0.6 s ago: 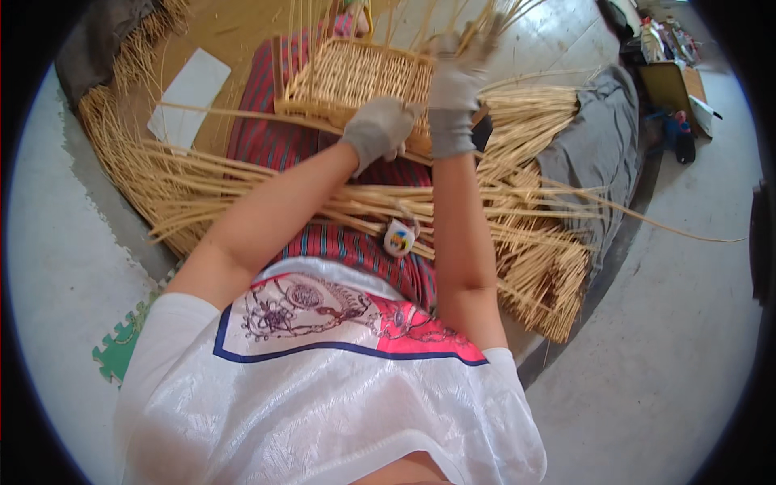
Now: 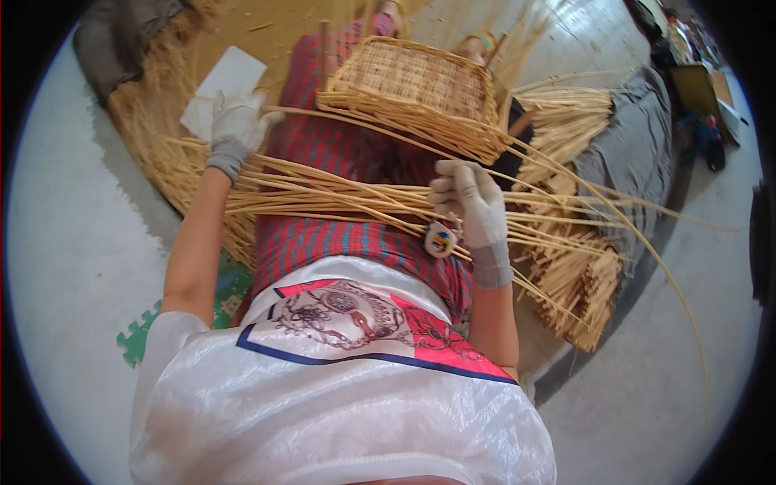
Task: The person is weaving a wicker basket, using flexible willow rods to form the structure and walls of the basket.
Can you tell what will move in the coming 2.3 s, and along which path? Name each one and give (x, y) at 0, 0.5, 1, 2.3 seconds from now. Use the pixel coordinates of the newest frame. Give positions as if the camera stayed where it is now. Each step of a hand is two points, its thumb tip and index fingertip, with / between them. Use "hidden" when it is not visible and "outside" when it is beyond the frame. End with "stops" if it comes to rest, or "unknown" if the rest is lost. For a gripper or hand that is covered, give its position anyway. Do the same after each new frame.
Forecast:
loose willow rod: (364, 125) (259, 137) stops
long willow weaving rod: hidden (568, 192) (543, 191) (477, 15)
left hand: (283, 112)/(275, 89) (318, 91)/(323, 77) (331, 102)/(330, 75) (389, 93)/(383, 100)
right hand: (465, 166)/(443, 171) (534, 159)/(535, 149) (484, 151)/(488, 151) (432, 38)/(440, 15)

